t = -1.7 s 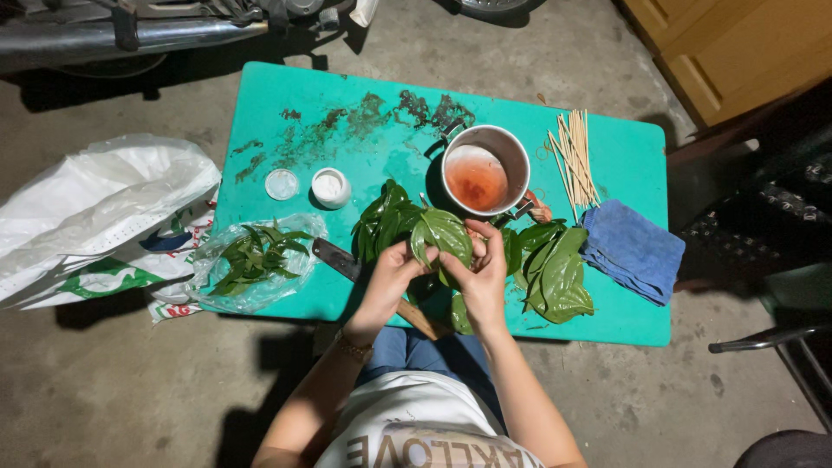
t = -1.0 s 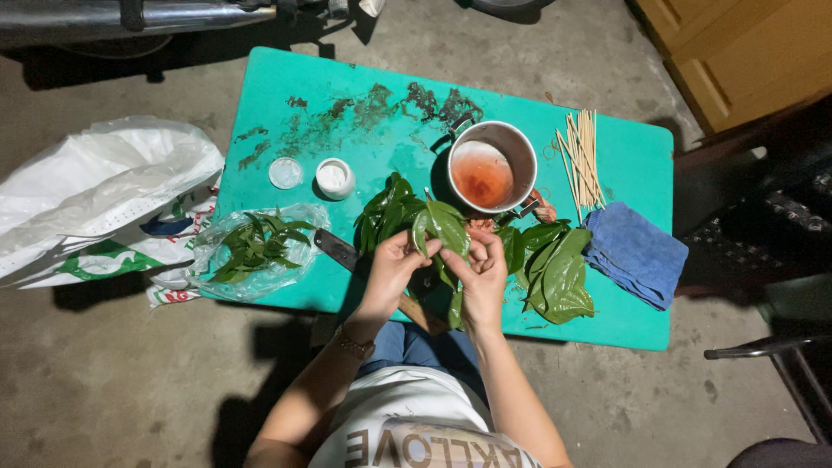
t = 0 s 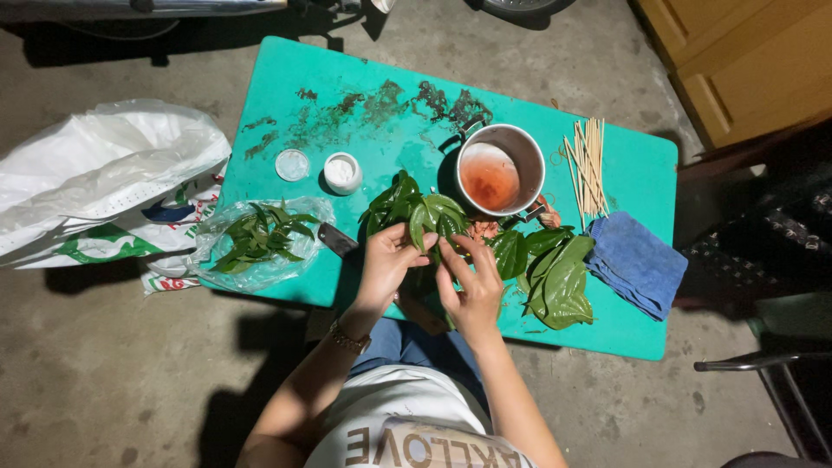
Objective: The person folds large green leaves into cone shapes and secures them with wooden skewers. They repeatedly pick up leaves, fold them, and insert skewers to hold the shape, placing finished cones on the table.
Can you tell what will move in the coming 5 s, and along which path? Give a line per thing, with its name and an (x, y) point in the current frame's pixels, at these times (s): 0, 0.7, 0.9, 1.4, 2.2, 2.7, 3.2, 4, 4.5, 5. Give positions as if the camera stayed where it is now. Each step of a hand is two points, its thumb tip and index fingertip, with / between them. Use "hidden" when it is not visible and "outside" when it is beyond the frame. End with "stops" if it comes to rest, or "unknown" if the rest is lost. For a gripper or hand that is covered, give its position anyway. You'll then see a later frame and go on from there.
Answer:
large green leaf: (437, 221) (441, 223) (441, 227) (438, 231) (437, 234) (439, 230) (442, 235) (447, 231) (453, 245) (445, 228)
left hand: (429, 236)/(433, 233) (432, 245)/(434, 240) (435, 249)/(437, 243) (437, 253)/(435, 240) (430, 243)/(435, 243) (432, 251)/(432, 251) (436, 251)/(437, 248) (438, 257)/(446, 250) (443, 270)/(450, 245) (439, 249)/(438, 236)
right hand: (444, 264)/(443, 240) (450, 251)/(453, 238) (448, 254)/(454, 243) (450, 250)/(451, 243) (446, 247)/(450, 247) (452, 248)/(455, 243) (457, 284)/(454, 268) (457, 260)/(463, 247) (465, 254)/(466, 242) (464, 254)/(460, 244)

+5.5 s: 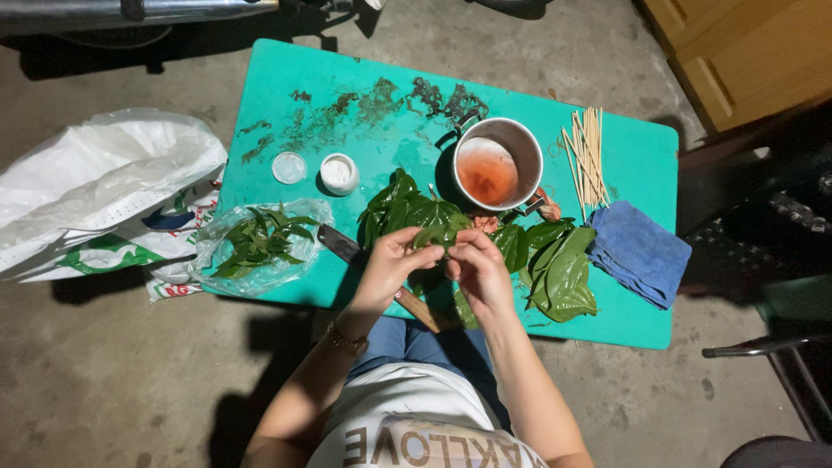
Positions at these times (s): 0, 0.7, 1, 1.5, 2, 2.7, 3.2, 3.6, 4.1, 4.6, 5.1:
large green leaf: (437, 237) (435, 233) (442, 238) (442, 242) (436, 247) (429, 254) (371, 281) (315, 275) (213, 269) (224, 262) (226, 213)
wooden-handled knife: (383, 282) (383, 282) (383, 282) (383, 282) (383, 282) (383, 282) (383, 282) (372, 283) (372, 293) (341, 271) (339, 265)
left hand: (438, 256)/(442, 240) (433, 248)/(437, 240) (439, 257)/(439, 236) (436, 250)/(438, 232) (420, 240)/(427, 233) (421, 257)/(418, 248) (359, 291)/(359, 281) (306, 282)/(301, 277) (206, 288)/(201, 282) (215, 275)/(214, 267) (221, 222)/(220, 212)
right hand: (457, 250)/(460, 241) (452, 247)/(453, 240) (457, 246)/(459, 247) (460, 244)/(451, 242) (449, 250)/(447, 240) (436, 257)/(436, 252) (374, 286)/(374, 279) (396, 315)/(404, 296) (398, 330)/(401, 307) (362, 299)/(367, 277) (360, 296)/(367, 275)

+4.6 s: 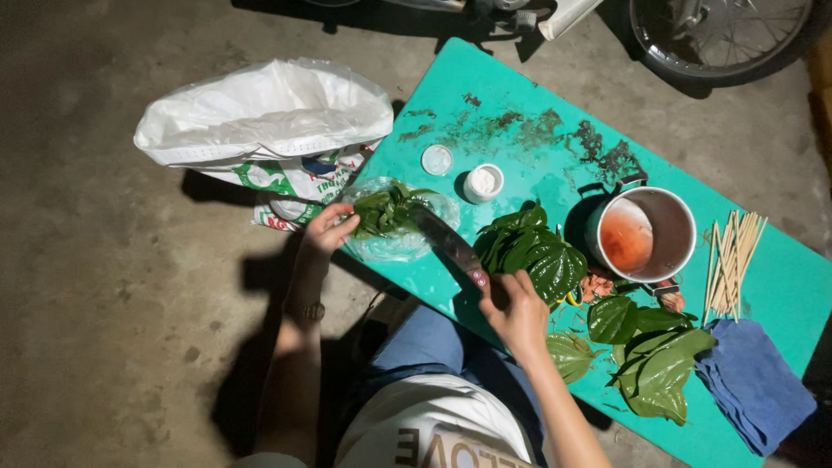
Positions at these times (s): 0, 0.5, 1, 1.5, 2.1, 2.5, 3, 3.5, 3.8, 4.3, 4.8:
large green leaf: (365, 211) (384, 169) (429, 241) (423, 234) (428, 239) (432, 237) (438, 233) (444, 229) stops
large green leaf: (556, 270) (556, 270) (556, 270) (556, 270) (556, 270) (556, 270) (556, 270) (551, 257) (519, 255) (499, 245) (515, 246)
wooden-handled knife: (467, 263) (466, 256) (492, 294) (486, 297) (482, 286) (488, 287) (510, 289) stops
yellow-handled scissors: (572, 296) (572, 296) (572, 296) (572, 296) (572, 296) (572, 296) (572, 296) (572, 296) (572, 296) (586, 257) (545, 315)
clear plastic bag with leaf trimmings: (394, 217) (403, 195) (407, 189) stops
left hand: (356, 219)/(356, 211) (380, 176)/(381, 166) (419, 244)/(417, 236) (427, 229)/(417, 224) (426, 232)/(425, 225) (443, 249)/(439, 234) (456, 245)/(452, 233) (562, 293)/(556, 259) (517, 262)/(521, 256) (500, 256)/(507, 240) (509, 261)/(522, 246)
right hand: (484, 298)/(496, 280) (482, 294)/(497, 278) (511, 344)/(520, 325) (508, 341)/(516, 323) (493, 321)/(502, 304) (495, 322)/(502, 303) (556, 304)/(562, 301) (574, 288)/(580, 289) (573, 292)/(577, 286) (581, 277)/(591, 276) (560, 349)/(542, 339)

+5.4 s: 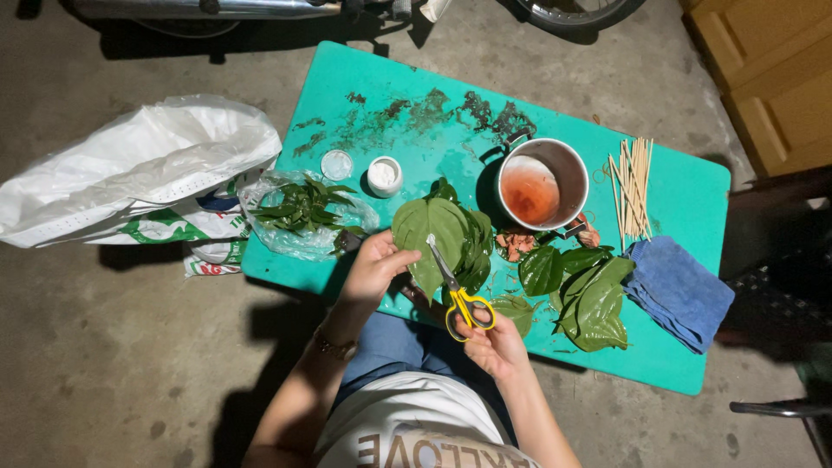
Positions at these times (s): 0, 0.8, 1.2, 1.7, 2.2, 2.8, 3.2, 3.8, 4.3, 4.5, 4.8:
large green leaf: (428, 239) (423, 236) (431, 245) (443, 249) (455, 243) (458, 246) (467, 248) (480, 250) (478, 243) stops
yellow-handled scissors: (456, 291) (519, 269) (517, 258) (517, 258) (526, 258) stops
left hand: (418, 254)/(427, 238) (414, 251)/(421, 233) (421, 257)/(430, 238) (433, 263)/(442, 241) (449, 261)/(455, 241) (464, 265)/(464, 231) (471, 270)/(468, 227) (478, 286)/(470, 228) (475, 273)/(456, 215) (453, 246)/(456, 225) (455, 256)/(465, 246)
right hand: (479, 312)/(463, 312) (525, 288)/(530, 286) (524, 280)/(532, 276) (512, 276)/(516, 274) (473, 273)/(477, 261) (479, 267)/(481, 260) (484, 257)/(482, 257) (496, 248)/(497, 248) (485, 262)/(487, 258) (491, 259)/(493, 257) (485, 261)/(487, 259)

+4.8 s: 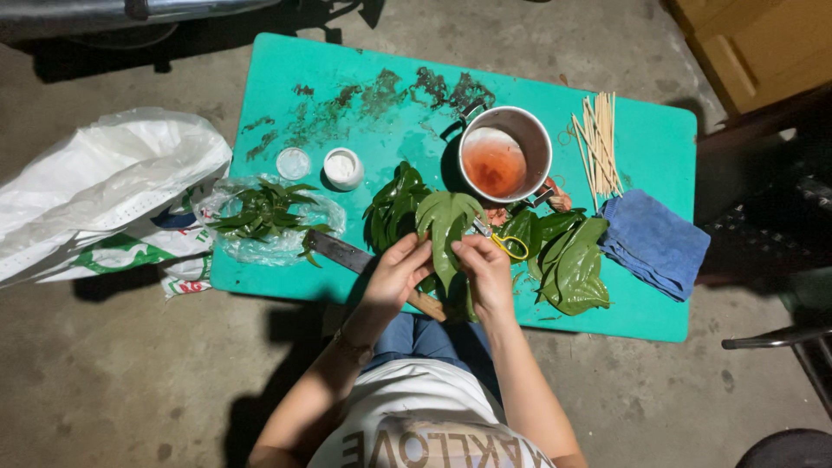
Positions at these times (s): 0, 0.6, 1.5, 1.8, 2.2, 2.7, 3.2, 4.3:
left hand: (425, 245)/(435, 234) (429, 248)/(428, 237) (428, 268)/(430, 257) (433, 258)/(431, 247) (432, 251)/(430, 243) (430, 254)/(429, 237) (437, 259)/(437, 238) (428, 250)/(432, 236)
right hand: (456, 246)/(458, 244) (441, 256)/(442, 250) (447, 251)/(446, 244) (448, 250)/(446, 247) (449, 250)/(448, 243) (450, 249)/(449, 240) (455, 249)/(458, 245) (457, 248)/(454, 237)

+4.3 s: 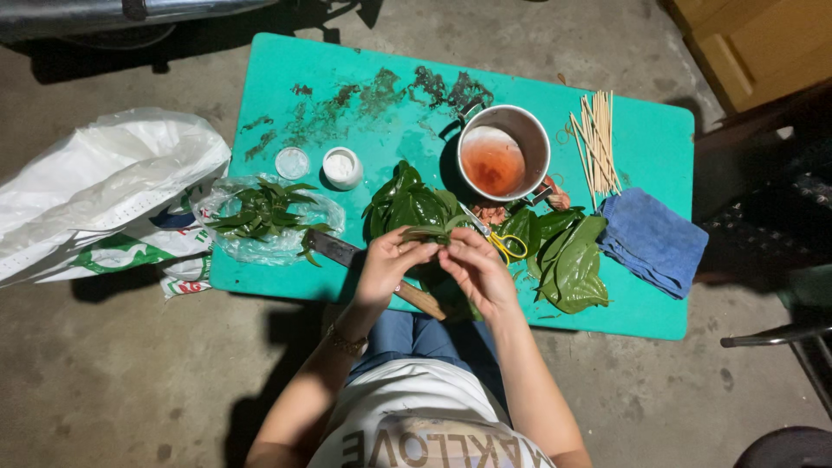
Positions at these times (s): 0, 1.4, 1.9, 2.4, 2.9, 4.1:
large green leaf: (433, 233) (424, 242) (409, 242) (418, 234) (415, 243) (358, 254)
left hand: (429, 248)/(433, 234) (433, 250)/(438, 244) (421, 247)/(420, 228) (420, 263)/(419, 227) (419, 251)/(414, 243) (345, 268)/(345, 258)
right hand: (457, 247)/(454, 236) (447, 248)/(447, 235) (438, 265)/(435, 246) (442, 250)/(443, 242) (430, 253)/(428, 252) (368, 272)/(365, 269)

